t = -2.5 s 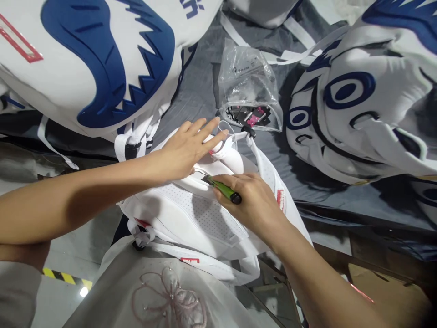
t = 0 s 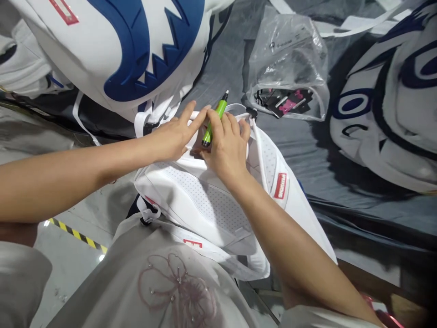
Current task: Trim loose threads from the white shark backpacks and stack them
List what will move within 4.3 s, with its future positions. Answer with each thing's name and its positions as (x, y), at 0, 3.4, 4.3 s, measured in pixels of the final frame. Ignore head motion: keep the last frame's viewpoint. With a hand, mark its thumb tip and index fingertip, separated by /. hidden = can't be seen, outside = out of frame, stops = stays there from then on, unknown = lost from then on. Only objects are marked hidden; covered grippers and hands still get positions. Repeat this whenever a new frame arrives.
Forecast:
green thread trimmer: (215, 119) (195, 167) hidden
white shark backpack: (222, 200) (223, 188) (229, 171)
right hand: (200, 140)/(206, 113) (184, 168)/(185, 160) (274, 117)/(278, 111)

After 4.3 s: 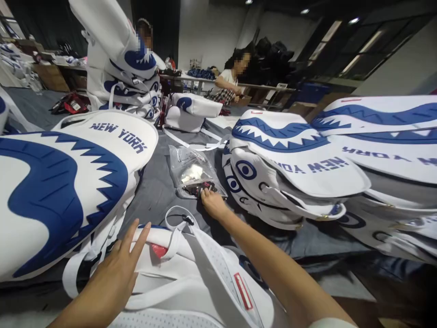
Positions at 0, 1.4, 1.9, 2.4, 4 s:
green thread trimmer: hidden hidden hidden (163, 272) (111, 286)
white shark backpack: (188, 282) (128, 279) (138, 279) (147, 280) (173, 295)
black and pink tag: (204, 190) hidden hidden (153, 272) hidden
left hand: (125, 269)/(148, 228) (157, 299)/(155, 268) unknown

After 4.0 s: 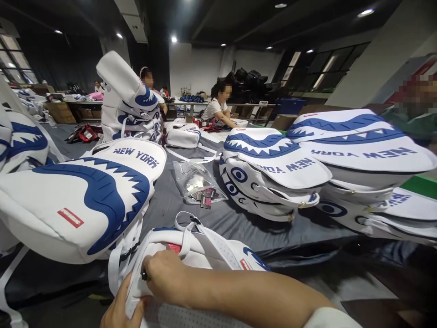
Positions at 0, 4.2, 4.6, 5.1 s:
green thread trimmer: (145, 273) outside (261, 293) (254, 287)
white shark backpack: (195, 282) (83, 162) stops
white shark backpack: (273, 162) (195, 326) (200, 323) (208, 321)
left hand: (134, 290)/(132, 274) (136, 309)/(126, 292) outside/(101, 327) (240, 258)/(225, 251)
right hand: (149, 285)/(152, 274) outside/(226, 311) (253, 289)/(256, 282) (250, 295)/(254, 287)

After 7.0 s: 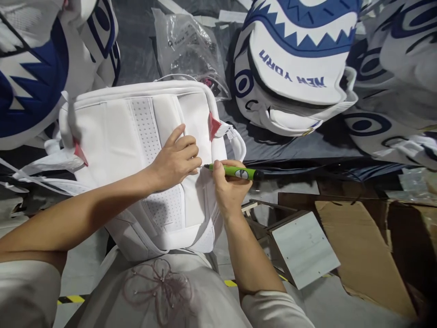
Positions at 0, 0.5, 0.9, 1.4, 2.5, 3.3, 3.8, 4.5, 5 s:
green thread trimmer: (236, 172) (235, 170) (239, 171) hidden (199, 205) (200, 176) (201, 174) (195, 175) (193, 178)
white shark backpack: (150, 164) (150, 166) (168, 177) (233, 203) (184, 208) (183, 198) (182, 195) (181, 193) (179, 195)
left hand: (198, 166)/(193, 165) (197, 166)/(193, 168) (195, 165)/(192, 150) (291, 294)/(240, 238) (178, 169)/(204, 133) (179, 160)/(198, 125) (181, 156)/(199, 125) (184, 162)/(196, 125) (188, 164)/(195, 125)

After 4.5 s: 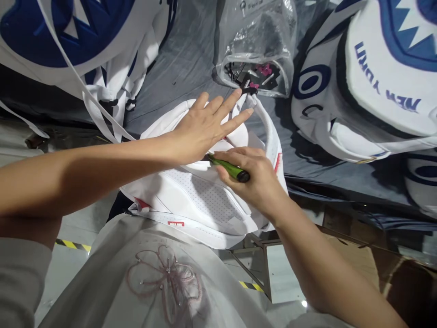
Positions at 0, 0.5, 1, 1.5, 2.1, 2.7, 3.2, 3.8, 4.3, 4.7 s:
green thread trimmer: (230, 169) (227, 170) (231, 171) (220, 170) (203, 166) (198, 165) (197, 165) (203, 164) (271, 83) hidden
white shark backpack: (205, 182) (201, 184) (203, 184) (204, 189) (213, 196) (213, 193) (208, 192) (215, 192) (204, 190) (205, 184)
left hand: (218, 150)/(250, 111) (222, 154)/(248, 112) (220, 156)/(249, 113) (206, 146)/(245, 113) (173, 148)/(216, 100) (169, 137)/(216, 104) (171, 136)/(215, 105) (167, 131)/(216, 105) (162, 130)/(213, 107) (161, 129)/(211, 107)
right hand: (219, 168)/(211, 162) (216, 169)/(208, 164) (217, 169)/(212, 167) (213, 167)/(207, 163) (191, 164)/(186, 154) (187, 160)/(183, 153) (186, 157)/(184, 153) (184, 156)/(181, 153) (272, 86)/(272, 85) (248, 98)/(243, 101)

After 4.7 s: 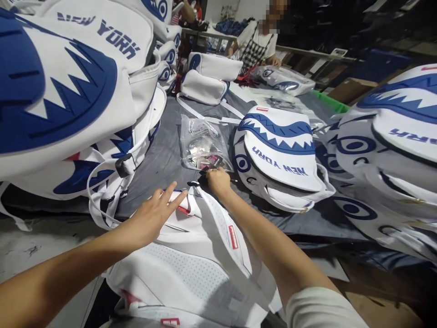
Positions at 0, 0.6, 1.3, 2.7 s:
green thread trimmer: hidden hidden (225, 268) (184, 226)
white shark backpack: (191, 264) (191, 266) outside (164, 250)
black and pink tag: (211, 169) (217, 161) (199, 232) hidden
left hand: (150, 215)/(185, 193) (151, 222)/(184, 194) (195, 223)/(188, 225) (155, 248)/(147, 221)
right hand: (210, 177)/(208, 178) (217, 165)/(217, 165) (216, 242)/(198, 239) (177, 224)/(166, 220)

